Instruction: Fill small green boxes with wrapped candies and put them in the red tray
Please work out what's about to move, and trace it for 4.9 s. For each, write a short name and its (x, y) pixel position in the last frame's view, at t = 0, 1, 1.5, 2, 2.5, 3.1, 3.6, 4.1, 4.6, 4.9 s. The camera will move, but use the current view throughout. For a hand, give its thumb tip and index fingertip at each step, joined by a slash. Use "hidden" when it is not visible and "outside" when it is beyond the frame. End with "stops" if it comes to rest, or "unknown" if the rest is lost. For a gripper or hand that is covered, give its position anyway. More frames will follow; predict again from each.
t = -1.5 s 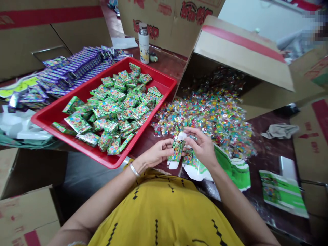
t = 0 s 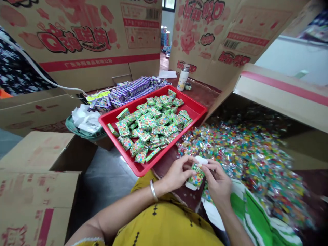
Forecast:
small green candy box: (196, 174) (188, 186) (175, 177) (186, 169) (191, 167) (195, 173) (196, 175) (192, 120) (187, 114) (187, 114)
stack of flat green box blanks: (213, 204) (213, 204) (213, 204) (213, 204) (213, 204) (213, 204) (213, 204) (213, 204) (213, 204) (228, 197)
clear-wrapped colorful candy: hidden hidden (184, 146) (198, 161) hidden hidden hidden hidden hidden hidden
left hand: (198, 174)/(197, 164) (192, 179)/(191, 173) (171, 180)/(173, 176) (186, 175)/(187, 168) (193, 172)/(192, 155) (200, 177)/(196, 162) (198, 176)/(199, 162) (168, 142)/(170, 127) (171, 127)/(171, 113) (202, 190)/(209, 165)
right hand: (204, 168)/(205, 167) (200, 167)/(197, 166) (184, 151)/(183, 153) (201, 160)/(202, 164) (203, 164)/(198, 159) (204, 165)/(206, 165) (205, 166)/(205, 169) (188, 130)/(198, 115) (222, 148)/(224, 137) (224, 209)/(240, 187)

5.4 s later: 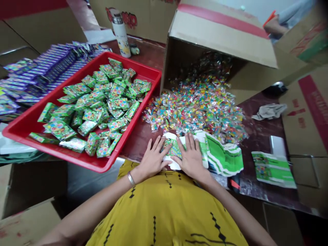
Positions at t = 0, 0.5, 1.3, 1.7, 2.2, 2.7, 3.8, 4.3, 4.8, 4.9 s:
small green candy box: hidden (165, 145) (155, 148) (157, 148) (154, 136) (155, 143) (153, 148) (154, 152) (157, 147) (152, 141)
stack of flat green box blanks: (180, 150) (176, 154) (174, 157) stops
left hand: (172, 162)/(172, 145) (163, 158)/(165, 150) (153, 151)/(160, 141) (157, 155)/(162, 146) (153, 139)/(144, 128) (153, 144)/(151, 135) (151, 148)/(153, 133) (152, 151)/(156, 138) (149, 146)/(145, 141) (147, 147)/(145, 138)
right hand: (173, 156)/(178, 138) (167, 136)/(167, 134) (163, 134)/(160, 129) (160, 156)/(161, 149) (159, 137)/(159, 134) (159, 134)/(161, 135) (155, 137)/(158, 138) (155, 142)/(159, 147) (158, 124)/(155, 121) (157, 120)/(155, 120)

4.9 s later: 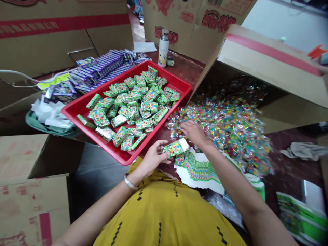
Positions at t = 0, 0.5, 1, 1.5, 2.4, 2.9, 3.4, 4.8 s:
small green candy box: (175, 148) (178, 144) (180, 145) (177, 150) (118, 113) (124, 117) stops
left hand: (172, 153)/(169, 143) (178, 153)/(178, 145) (180, 149)/(178, 137) (177, 150)/(173, 137) (128, 116)/(124, 100) (181, 161)/(179, 147) (184, 156)/(188, 148) (181, 149)/(177, 139)
right hand: (182, 129)/(180, 128) (189, 132)/(187, 131) (184, 142)/(184, 138) (180, 141)/(183, 139) (196, 135)/(193, 132) (188, 146)/(188, 147) (194, 149)/(191, 138) (188, 143)/(192, 139)

